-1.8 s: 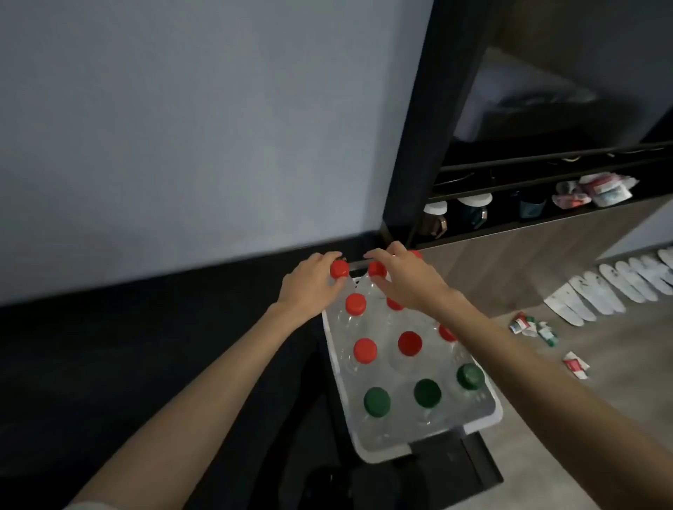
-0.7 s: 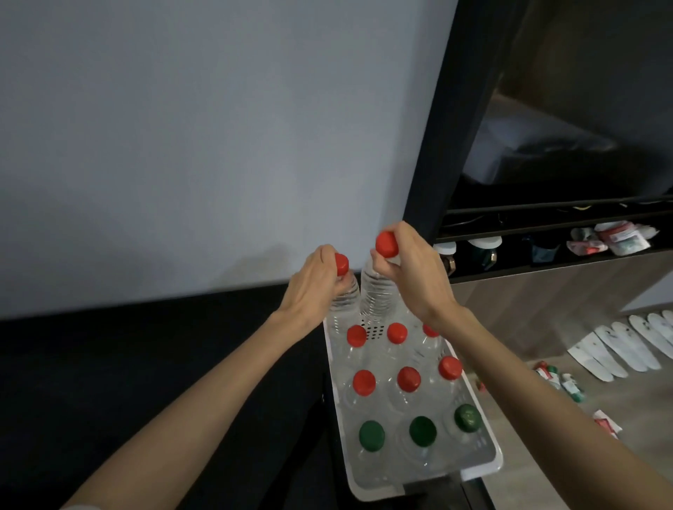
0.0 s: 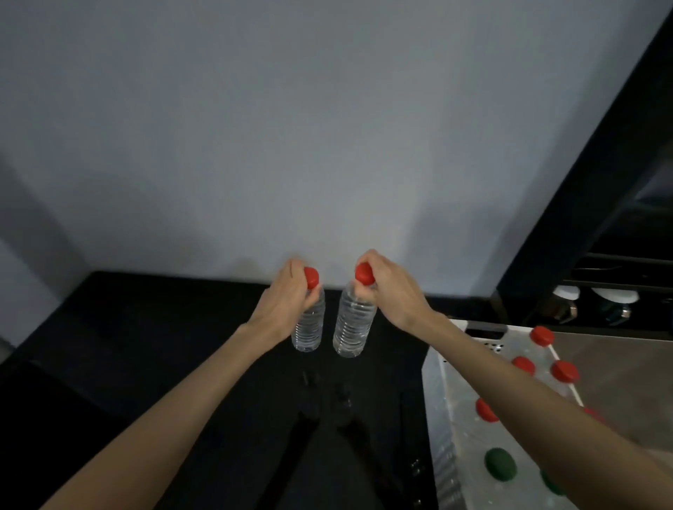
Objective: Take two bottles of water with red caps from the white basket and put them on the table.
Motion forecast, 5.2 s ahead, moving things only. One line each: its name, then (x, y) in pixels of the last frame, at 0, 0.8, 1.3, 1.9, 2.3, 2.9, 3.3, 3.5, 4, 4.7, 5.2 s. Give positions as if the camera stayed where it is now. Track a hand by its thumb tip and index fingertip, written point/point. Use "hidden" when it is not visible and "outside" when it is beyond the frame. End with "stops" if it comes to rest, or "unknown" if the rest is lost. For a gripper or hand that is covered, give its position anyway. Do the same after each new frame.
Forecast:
red-capped water bottle: (308, 317) (262, 353) (257, 345) stops
red-capped water bottle: (354, 317) (304, 344) (313, 340) stops
red-capped water bottle: (469, 379) (469, 379) (468, 379) (466, 378) (462, 380) (475, 326) (362, 329) (311, 365) (287, 375) (290, 373) (287, 363)
red-capped water bottle: (511, 375) (511, 375) (511, 375) (512, 386) (505, 387) (530, 338) (433, 316) (375, 352) (341, 360) (338, 335) (344, 336)
left hand: (320, 284)/(307, 274) (263, 327)/(256, 305) (335, 294)/(332, 254) (488, 380)/(487, 345) (487, 375)/(482, 356) (489, 306)/(478, 294) (379, 303)/(370, 292) (323, 335)/(314, 326) (294, 360)/(288, 349) (292, 340)/(286, 318) (386, 316)/(388, 284)
right hand: (353, 280)/(361, 270) (304, 322)/(296, 293) (376, 297)/(368, 280) (510, 372)/(509, 350) (497, 372)/(506, 362) (526, 306)/(536, 303) (426, 272)/(437, 265) (364, 309)/(375, 301) (333, 335)/(338, 325) (335, 310)/(338, 291) (428, 320)/(427, 295)

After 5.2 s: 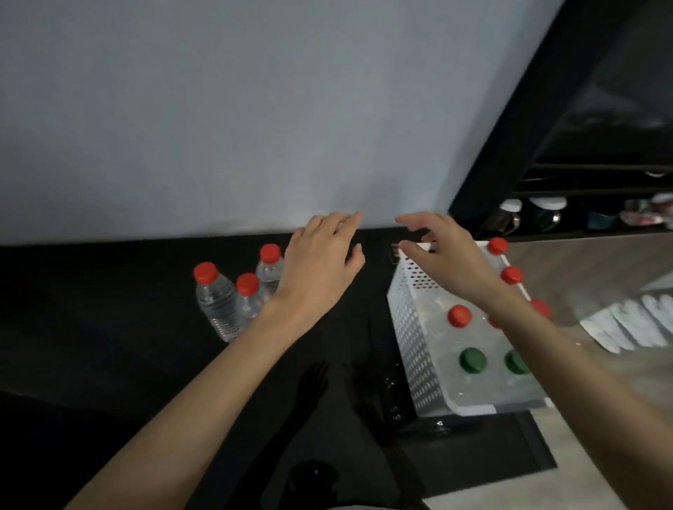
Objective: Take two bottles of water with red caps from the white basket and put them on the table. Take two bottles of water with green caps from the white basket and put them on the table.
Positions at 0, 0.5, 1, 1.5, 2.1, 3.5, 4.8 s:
red-capped water bottle: (447, 331) (447, 331) (451, 333) (450, 323) (418, 265) (227, 338) (220, 334)
red-capped water bottle: (505, 284) (505, 284) (485, 291) (490, 285) (457, 224) (292, 312) (293, 307)
left hand: (358, 243)/(356, 210) (484, 280)/(477, 252) (478, 324)/(460, 310) (474, 306)/(461, 293) (442, 222)/(420, 212) (225, 313)/(212, 302) (522, 325)/(510, 297)
right hand: (401, 242)/(397, 216) (506, 282)/(503, 254) (484, 283)/(492, 274) (491, 270)/(498, 267) (466, 178)/(475, 167) (280, 296)/(283, 286) (549, 331)/(531, 307)

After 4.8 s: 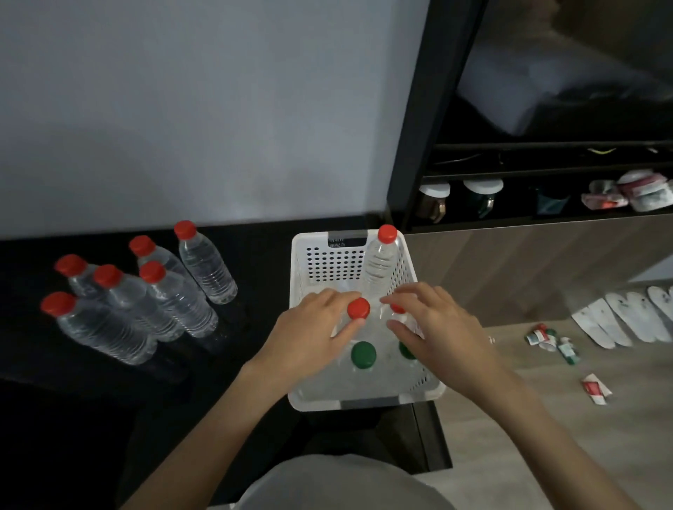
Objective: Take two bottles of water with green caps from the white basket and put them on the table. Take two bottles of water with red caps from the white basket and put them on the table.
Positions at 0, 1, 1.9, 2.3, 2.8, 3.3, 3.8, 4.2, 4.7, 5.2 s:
green-capped water bottle: hidden (316, 364) (81, 361) (50, 416) (55, 384) (66, 379) stops
green-capped water bottle: (361, 370) (362, 362) (144, 333) (105, 390) (113, 366) (120, 360) stops
red-capped water bottle: (356, 327) (356, 327) (356, 327) (356, 327) (356, 327) (356, 327) (356, 327) (357, 328) (349, 328) (297, 256)
red-capped water bottle: (394, 321) (394, 321) (394, 321) (394, 321) (394, 321) (394, 321) (394, 320) (393, 319) (381, 317) (365, 274)
left hand: (363, 317)/(364, 287) (329, 350)/(315, 342) (60, 323)/(33, 320) (35, 389)/(15, 387) (45, 359)/(26, 354) (6, 330)/outside (276, 277)/(275, 230) (367, 322)/(368, 294) (353, 315)/(347, 308) (284, 222)/(271, 208)
right hand: (389, 324)/(381, 298) (354, 362)/(359, 345) (78, 303)/(101, 276) (50, 378)/(64, 355) (62, 358)/(63, 342) (65, 335)/(51, 298) (307, 280)/(297, 253) (388, 311)/(384, 281) (371, 307)/(380, 299) (352, 242)/(358, 235)

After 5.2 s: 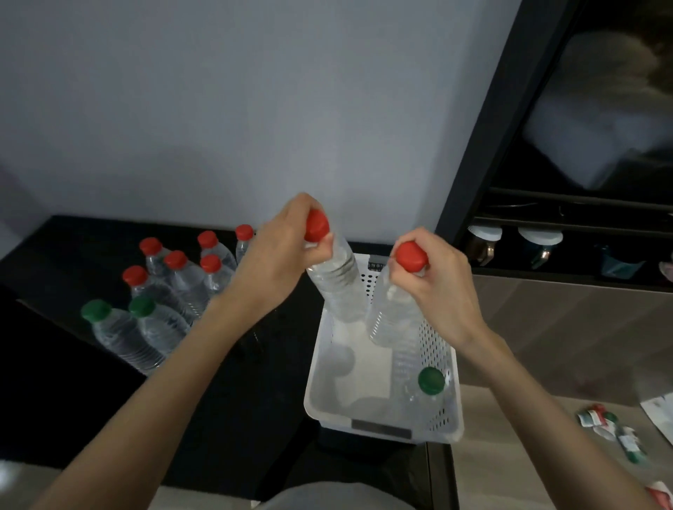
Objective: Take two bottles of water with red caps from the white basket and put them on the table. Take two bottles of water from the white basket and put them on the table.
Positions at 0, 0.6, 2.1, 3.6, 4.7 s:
red-capped water bottle: (336, 270) (229, 307) (218, 320) stops
red-capped water bottle: (397, 300) (266, 275) (258, 281) stops
green-capped water bottle: (419, 396) (419, 396) (419, 396) (383, 315) (259, 325)
red-capped water bottle: (413, 294) (413, 294) (413, 294) (420, 310) (292, 303)
left hand: (330, 237)/(321, 223) (233, 276)/(225, 270) (315, 274)/(326, 252) (388, 296)/(386, 283) (259, 304)/(254, 292)
right hand: (389, 265)/(395, 260) (244, 234)/(253, 227) (380, 253)/(377, 239) (411, 279)/(422, 274) (279, 283)/(283, 270)

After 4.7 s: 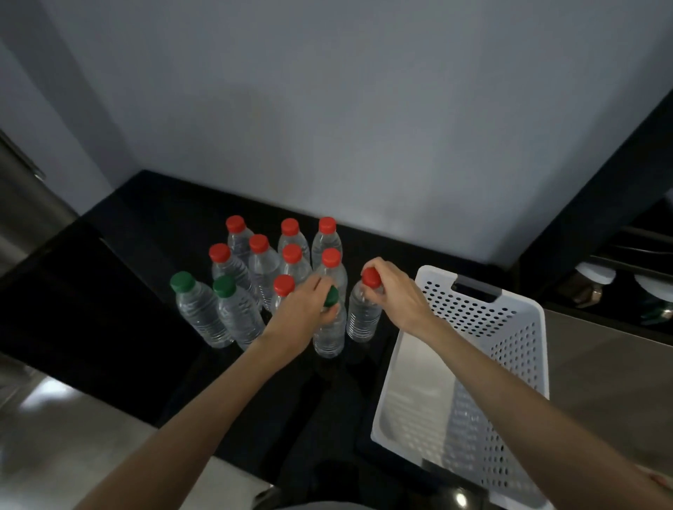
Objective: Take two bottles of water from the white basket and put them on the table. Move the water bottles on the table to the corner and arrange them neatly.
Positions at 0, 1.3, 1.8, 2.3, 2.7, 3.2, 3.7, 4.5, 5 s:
red-capped water bottle: (242, 246) (242, 246) (242, 246) (242, 246) (242, 246) (233, 254) (164, 216) (46, 180) (75, 166)
green-capped water bottle: (203, 311) (203, 311) (203, 311) (203, 311) (203, 311) (198, 307) (161, 265) (104, 175) (130, 148)
green-capped water bottle: (329, 326) (323, 311) stops
red-capped water bottle: (364, 309) (370, 294) stops
left hand: (336, 308)/(332, 294) (37, 263)/(40, 213) outside/(15, 183) (128, 213)/(152, 183) (204, 213)/(228, 189) (235, 232)/(244, 222) (151, 190)/(156, 182) (20, 150)/(16, 148) (57, 139)/(51, 136)
right hand: (359, 289)/(365, 276) (133, 259)/(125, 227) (82, 224)/(94, 199) (152, 234)/(174, 221) (172, 266)/(200, 255) (178, 271)/(195, 269) (135, 226)/(151, 225) (83, 140)/(93, 137) (111, 124)/(120, 118)

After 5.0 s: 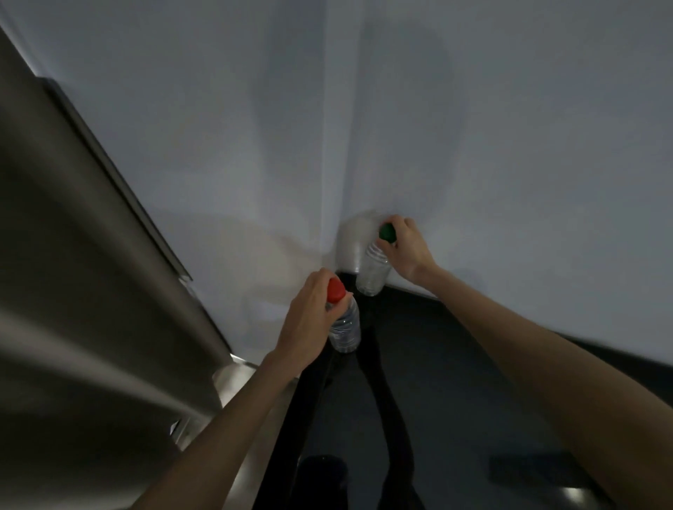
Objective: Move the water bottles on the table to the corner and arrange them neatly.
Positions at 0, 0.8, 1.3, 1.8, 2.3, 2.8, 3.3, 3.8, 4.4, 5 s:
red-capped water bottle: (343, 320) (370, 286) stops
green-capped water bottle: outside outside outside outside outside outside outside outside (471, 403) (419, 278)
red-capped water bottle: outside outside outside outside outside outside outside outside (592, 452) (473, 308)
left hand: (351, 295)/(341, 291) (389, 260)/(380, 252) (389, 272)/(383, 231) (619, 466)/(622, 407) outside outside outside outside (528, 393)/(520, 375) (444, 254)/(436, 240)
right hand: (380, 243)/(385, 230) (411, 255)/(406, 231) (443, 286)/(437, 254) outside outside outside outside outside (614, 419)/(632, 407) (483, 280)/(494, 273)

